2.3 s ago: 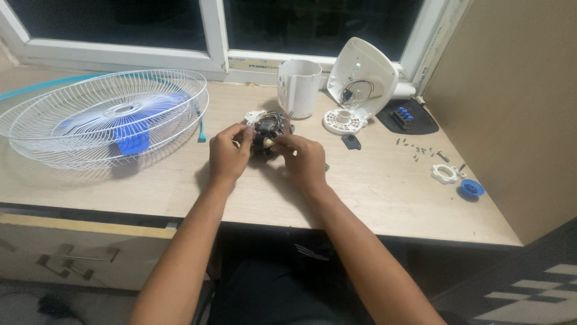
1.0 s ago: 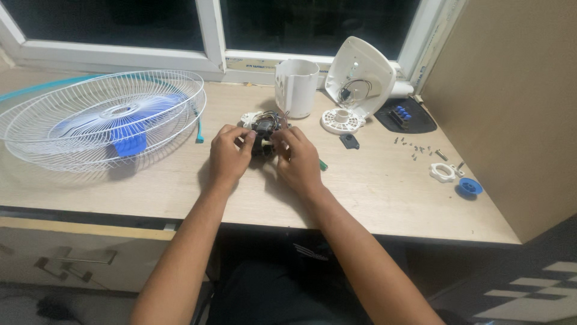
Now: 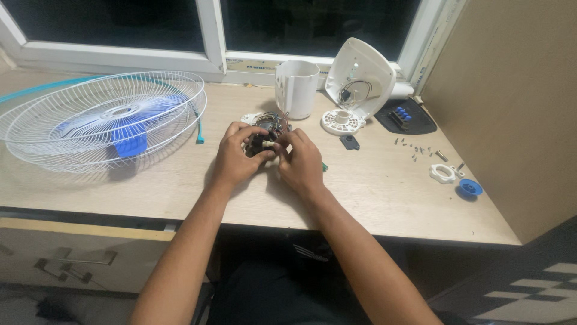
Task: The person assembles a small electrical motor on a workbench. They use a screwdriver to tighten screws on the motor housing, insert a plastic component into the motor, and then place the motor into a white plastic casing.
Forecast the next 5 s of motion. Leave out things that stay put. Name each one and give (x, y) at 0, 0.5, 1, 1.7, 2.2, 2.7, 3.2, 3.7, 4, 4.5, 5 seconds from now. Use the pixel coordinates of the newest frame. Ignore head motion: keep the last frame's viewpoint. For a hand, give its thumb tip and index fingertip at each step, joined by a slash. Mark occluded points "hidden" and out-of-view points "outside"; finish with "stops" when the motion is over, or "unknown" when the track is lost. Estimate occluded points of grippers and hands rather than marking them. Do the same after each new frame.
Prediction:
left hand: (275, 156)/(267, 134) (276, 157)/(268, 134) (265, 144)/(267, 134) (246, 144)/(248, 138) (236, 140)/(241, 133) (232, 142)/(243, 133) (236, 143)/(244, 134) (241, 141)/(244, 137) stops
right hand: (276, 147)/(279, 143) (276, 147)/(274, 141) (289, 139)/(283, 132) (272, 156)/(271, 142) (270, 161)/(261, 143) (268, 162)/(260, 140) (270, 163)/(262, 140) (274, 160)/(266, 139) (278, 158)/(271, 137) stops

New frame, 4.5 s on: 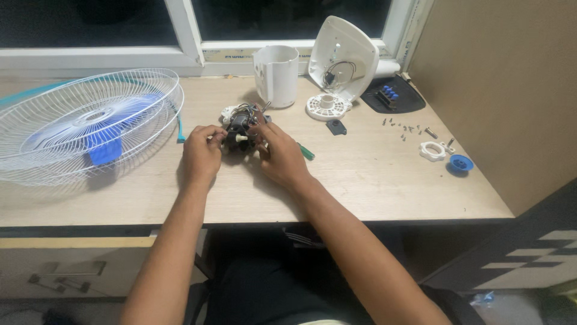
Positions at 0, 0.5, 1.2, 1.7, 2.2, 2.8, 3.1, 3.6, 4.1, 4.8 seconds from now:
left hand: (221, 136)/(224, 133) (223, 139)/(223, 134) (223, 136)/(225, 133) (217, 132)/(221, 129) (216, 135)/(222, 132) (213, 133)/(218, 132) (236, 130)/(225, 132) (227, 145)/(215, 122) (214, 142)/(214, 120) (213, 143)/(215, 119)
right hand: (261, 151)/(251, 131) (257, 148)/(249, 131) (250, 143)/(248, 135) (247, 142)/(248, 135) (247, 137)/(250, 133) (248, 141)/(246, 133) (259, 129)/(258, 124) (279, 122)/(278, 101) (287, 125)/(281, 122) (285, 123)/(283, 121)

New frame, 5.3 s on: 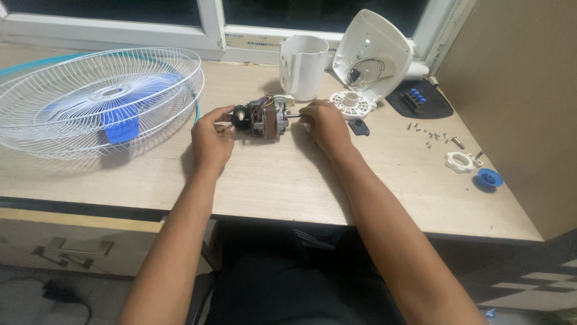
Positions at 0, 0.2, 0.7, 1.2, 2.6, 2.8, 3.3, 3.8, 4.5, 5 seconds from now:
left hand: (230, 131)/(235, 106) (231, 131)/(235, 106) (233, 132)/(236, 105) (233, 131)/(235, 105) (237, 131)/(235, 109) (237, 131)/(235, 109) (238, 133)/(236, 111) (237, 135)/(235, 117) (251, 129)/(250, 129) (260, 129)/(262, 118)
right hand: (304, 121)/(301, 112) (308, 119)/(302, 115) (304, 120)/(303, 115) (305, 125)/(300, 118) (304, 116)/(303, 112) (304, 124)/(301, 107) (303, 118)/(298, 118) (310, 108)/(315, 100) (328, 130)/(327, 133) (333, 144)/(330, 148)

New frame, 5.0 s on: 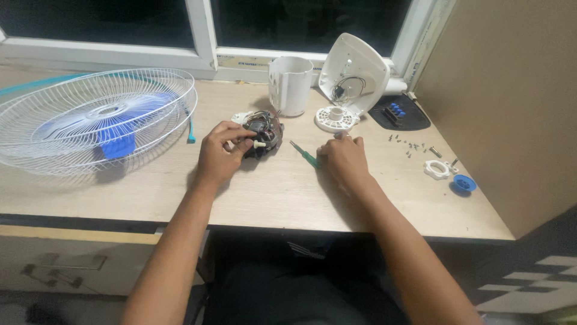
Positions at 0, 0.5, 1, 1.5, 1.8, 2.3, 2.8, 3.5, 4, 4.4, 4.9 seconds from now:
small black plastic gearbox cover: (348, 139) (348, 137) (276, 126) (282, 126) (264, 141) (264, 140) (258, 143) (256, 146) stops
left hand: (255, 143)/(256, 132) (255, 138)/(257, 136) (263, 158)/(257, 137) (241, 132)/(248, 128) (244, 129)/(247, 126) (254, 138)/(253, 132) (253, 133)/(251, 127) (254, 133)/(250, 122) (255, 135)/(255, 128) (251, 133)/(248, 127) (243, 139)/(244, 127)
right hand: (323, 155)/(320, 159) (338, 143)/(349, 140) (287, 131)/(284, 122) (285, 133)/(290, 123) (272, 144)/(273, 135) (271, 144)/(275, 130) (265, 151)/(267, 140) (265, 159)/(265, 151) (259, 167)/(257, 151) (261, 170)/(254, 144) (259, 174)/(252, 144)

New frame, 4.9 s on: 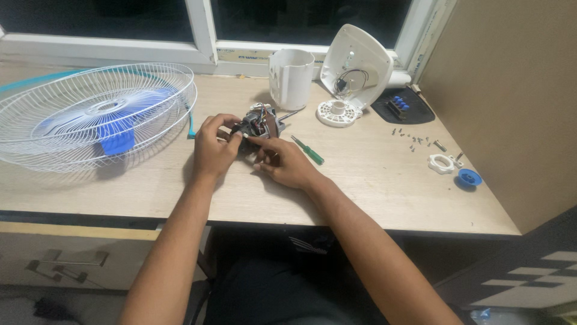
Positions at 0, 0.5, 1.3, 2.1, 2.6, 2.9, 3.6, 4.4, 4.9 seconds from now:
small metal screw: hidden hidden hidden hidden (341, 157) (341, 157) (341, 128) hidden hidden
left hand: (238, 134)/(239, 122) (243, 148)/(251, 128) (249, 150)/(252, 130) (249, 152)/(252, 131) (249, 150)/(251, 131) (249, 152)/(252, 132) (248, 152)/(253, 131) (250, 150)/(246, 129) (253, 150)/(246, 131)
right hand: (255, 170)/(247, 139) (257, 167)/(249, 140) (382, 123)/(384, 117) (388, 147)/(382, 144) (369, 142)/(363, 139) (359, 151)/(353, 147) (343, 129)/(339, 125) (264, 129)/(256, 111) (262, 128)/(254, 109)

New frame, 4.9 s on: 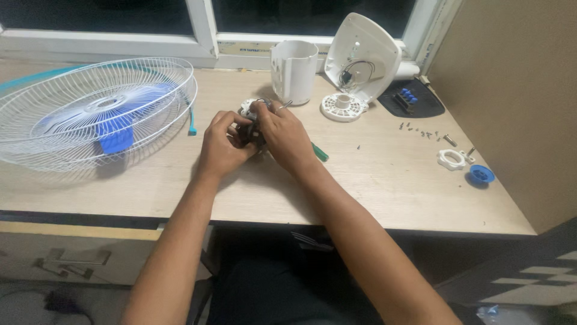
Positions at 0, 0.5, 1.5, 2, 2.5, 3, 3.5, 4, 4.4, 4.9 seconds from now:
green-handled screwdriver: (318, 152) (318, 152) (318, 152) (318, 152) (302, 137) (308, 106) (286, 136) stops
right hand: (265, 122)/(257, 102) (264, 130)/(257, 117) (262, 130)/(261, 121) (261, 131)/(262, 123) (301, 141)/(314, 123) (311, 113)/(313, 109) (285, 143)/(280, 129) (281, 139)/(280, 129) stops

